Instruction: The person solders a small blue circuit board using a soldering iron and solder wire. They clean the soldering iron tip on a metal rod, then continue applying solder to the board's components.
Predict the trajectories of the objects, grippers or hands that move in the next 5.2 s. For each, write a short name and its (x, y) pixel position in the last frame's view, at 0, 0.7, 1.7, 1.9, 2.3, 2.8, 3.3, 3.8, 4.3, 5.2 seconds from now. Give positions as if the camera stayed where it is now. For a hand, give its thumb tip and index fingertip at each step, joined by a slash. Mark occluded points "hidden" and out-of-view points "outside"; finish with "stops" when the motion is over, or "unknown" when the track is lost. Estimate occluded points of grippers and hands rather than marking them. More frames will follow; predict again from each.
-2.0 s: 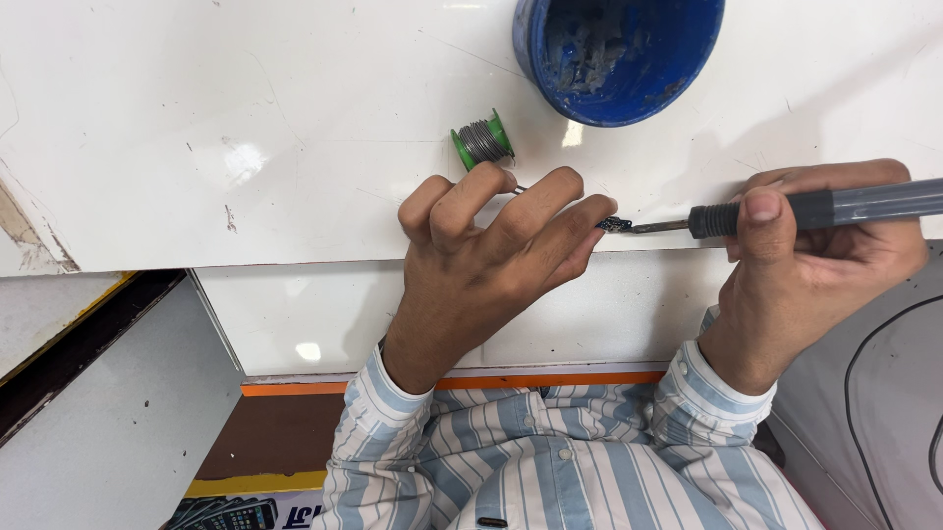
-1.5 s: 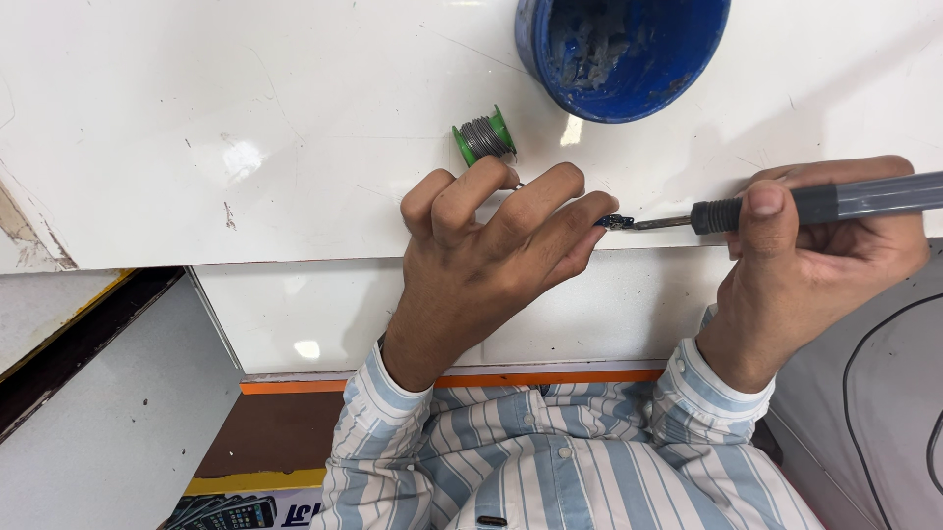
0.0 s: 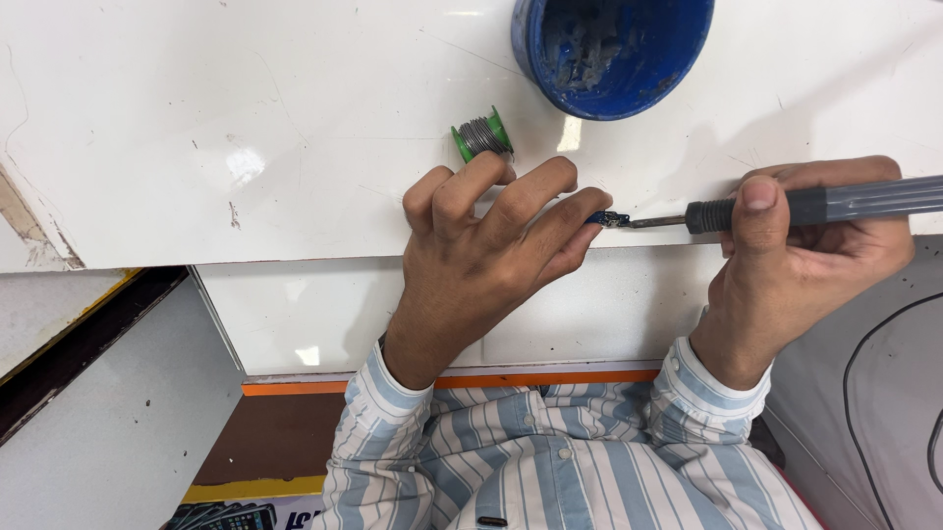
grey soldering iron: (807, 206) (832, 205) (875, 121) (870, 110) (886, 118) (870, 132) (861, 146) (864, 140) (875, 138) (736, 288)
left hand: (596, 240)/(591, 205) (588, 237)/(589, 195) (391, 116)/(384, 106) (376, 37)/(382, 2) outside outside outside outside outside (566, 256)/(567, 243)
right hand: (755, 178)/(771, 198) (792, 180)/(797, 195) (851, 117)/(854, 87) (849, 99)/(866, 72) (898, 107)/(908, 86) (870, 129)/(896, 105) (885, 143)/(886, 127) (886, 139)/(884, 123) (898, 139)/(903, 108) (687, 276)/(695, 239)

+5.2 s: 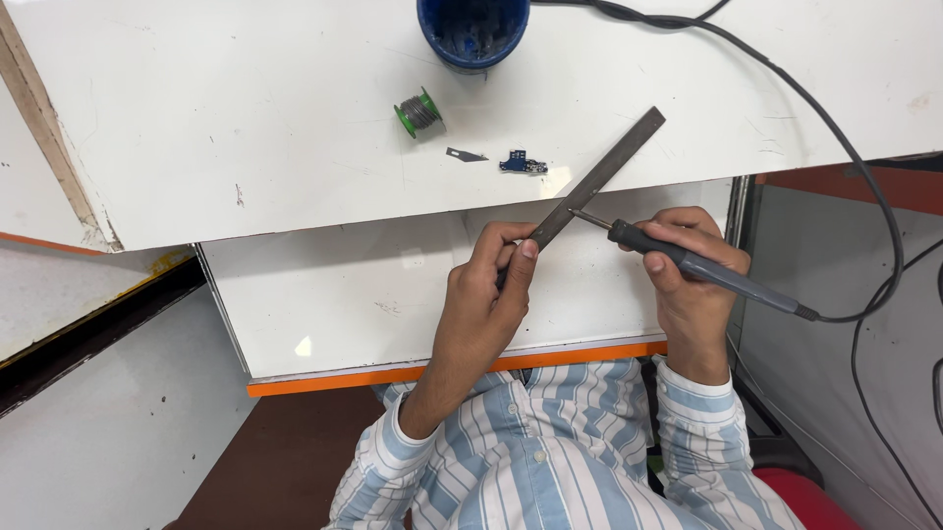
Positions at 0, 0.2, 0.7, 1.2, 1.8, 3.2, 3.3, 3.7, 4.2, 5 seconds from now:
grey soldering iron: (690, 264) (686, 271) (677, 296) (662, 297) (650, 305) (704, 295) (726, 277) (719, 285) (709, 270) (687, 276)
left hand: (530, 247)/(533, 241) (531, 248)/(535, 242) (534, 250)/(535, 243) (533, 245)/(537, 237) (535, 241)/(542, 231) (540, 241)/(543, 233) (539, 240)/(542, 232) (540, 241)/(544, 231) (541, 242)/(551, 234) (544, 243)/(556, 237)
right hand: (643, 258)/(647, 226) (634, 260)/(647, 233) (627, 286)/(632, 274) (615, 284)/(607, 285) (614, 319)/(593, 303) (639, 263)/(650, 244) (664, 239)/(671, 222) (658, 252)/(665, 226) (653, 243)/(668, 223) (670, 246)/(661, 245)

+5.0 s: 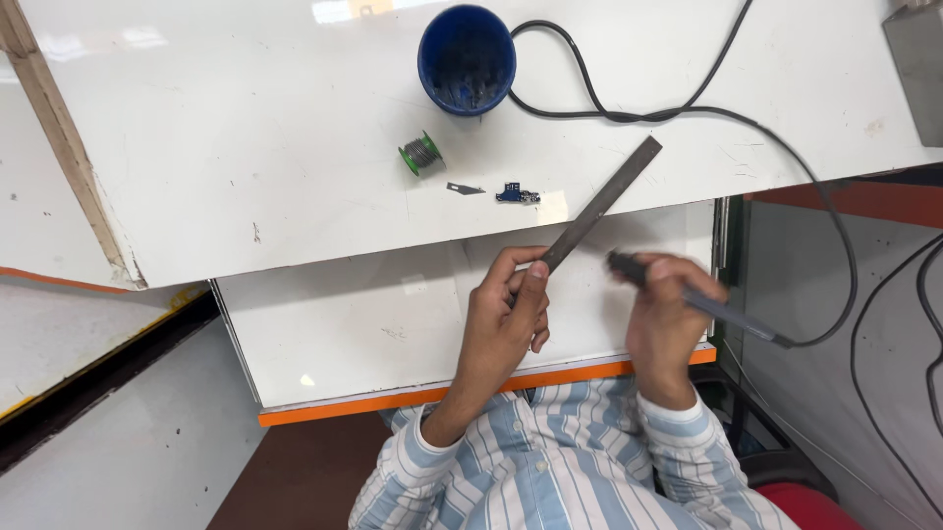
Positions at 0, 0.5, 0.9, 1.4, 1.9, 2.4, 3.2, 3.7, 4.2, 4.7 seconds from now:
grey soldering iron: (682, 293) (678, 292) (681, 292) (669, 310) (663, 314) (667, 319) (707, 309) (739, 284) (744, 177) (682, 207)
flat metal file: (594, 211) (597, 212) (589, 209) (590, 212) (590, 215) (594, 214) (599, 212) (598, 217) (267, 154) (233, 136)
left hand: (543, 266)/(554, 260) (551, 270)/(562, 260) (543, 271)/(552, 259) (545, 268)/(556, 260) (546, 269)/(557, 260) (549, 271)/(560, 260) (554, 268)/(560, 260) (551, 270)/(561, 260) (259, 258)/(271, 242) (230, 202)/(235, 197)
right hand: (663, 265)/(655, 264) (661, 259)/(644, 264) (654, 268)/(650, 253) (626, 289)/(633, 274) (632, 298)/(615, 280) (627, 301)/(635, 277) (650, 289)/(658, 261) (684, 265)/(690, 243) (773, 187)/(751, 165) (706, 220)/(692, 201)

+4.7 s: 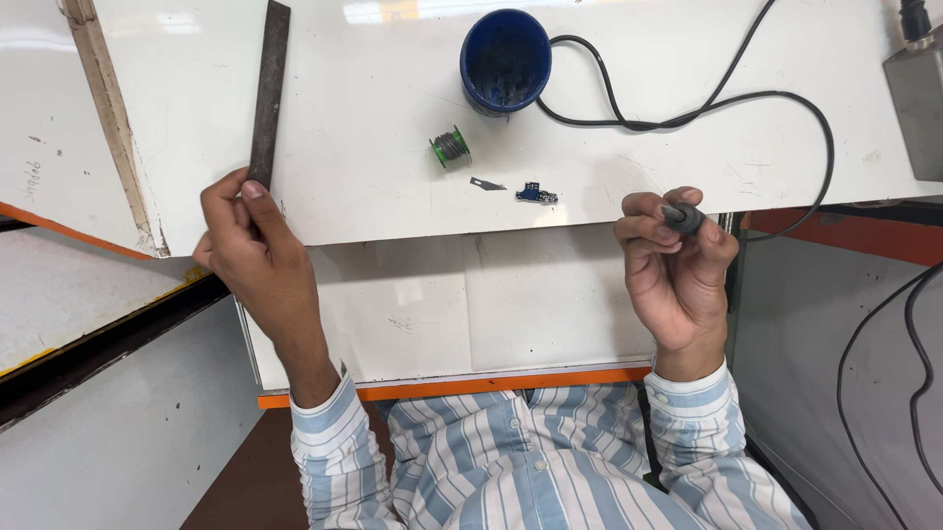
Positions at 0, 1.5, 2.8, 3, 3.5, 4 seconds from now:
grey soldering iron: (688, 221) (701, 170) stops
green spool of solder wire: (449, 146) (506, 186) (536, 184) stops
left hand: (252, 184)/(256, 180) (519, 221)/(504, 171) (548, 230)/(532, 180) stops
right hand: (711, 234)/(698, 217) (676, 167)/(660, 187) stops

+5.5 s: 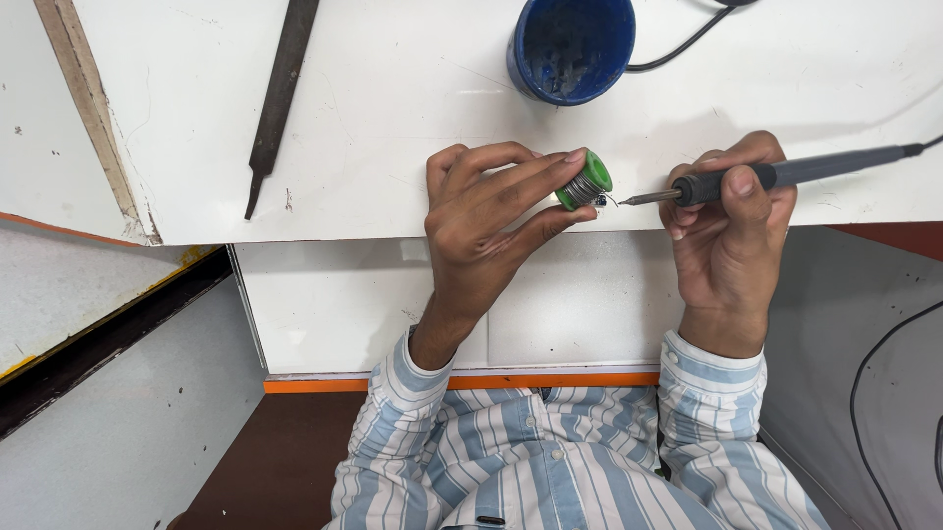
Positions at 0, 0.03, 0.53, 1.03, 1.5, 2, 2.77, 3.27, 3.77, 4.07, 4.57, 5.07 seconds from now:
grey soldering iron: (768, 175) (768, 176) (769, 197) stops
green spool of solder wire: (582, 180) (579, 178) (564, 164) (566, 164) (566, 163) (568, 164) stops
left hand: (582, 221)/(570, 167) (580, 219)/(568, 167) (572, 203)/(549, 152) (572, 203)/(550, 154) (573, 204)/(553, 155) stops
right hand: (737, 171)/(717, 190) (738, 173)/(720, 192) (718, 198)/(729, 181) stops

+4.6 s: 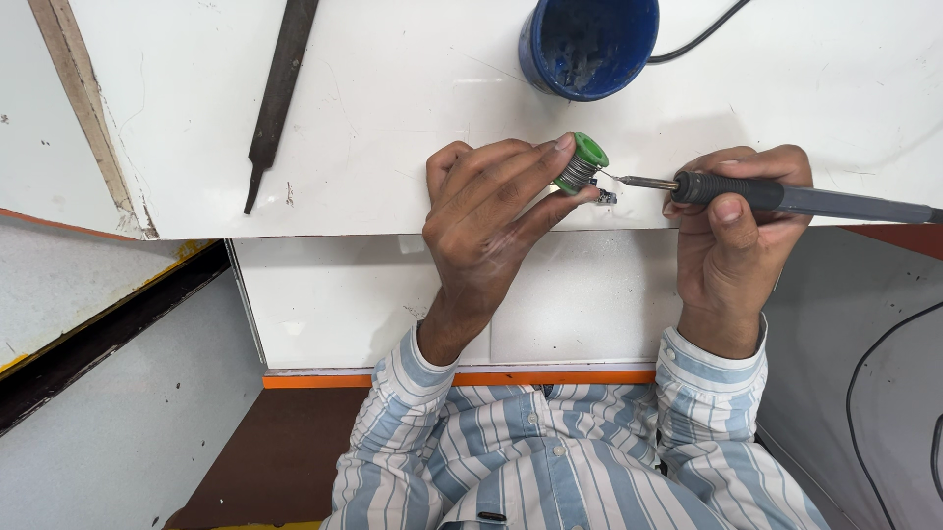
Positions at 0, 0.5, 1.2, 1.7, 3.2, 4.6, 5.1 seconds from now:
grey soldering iron: (776, 196) (778, 198) (777, 199) (775, 199) hidden (780, 216) (765, 260)
green spool of solder wire: (579, 163) (581, 166) (582, 167) (582, 166) (584, 170) (525, 143) (498, 134)
left hand: (584, 202)/(566, 156) (585, 204)/(566, 155) (584, 205)/(568, 157) (584, 205)/(567, 158) (585, 207)/(572, 163) (536, 175)/(508, 127) (524, 164)/(482, 114)

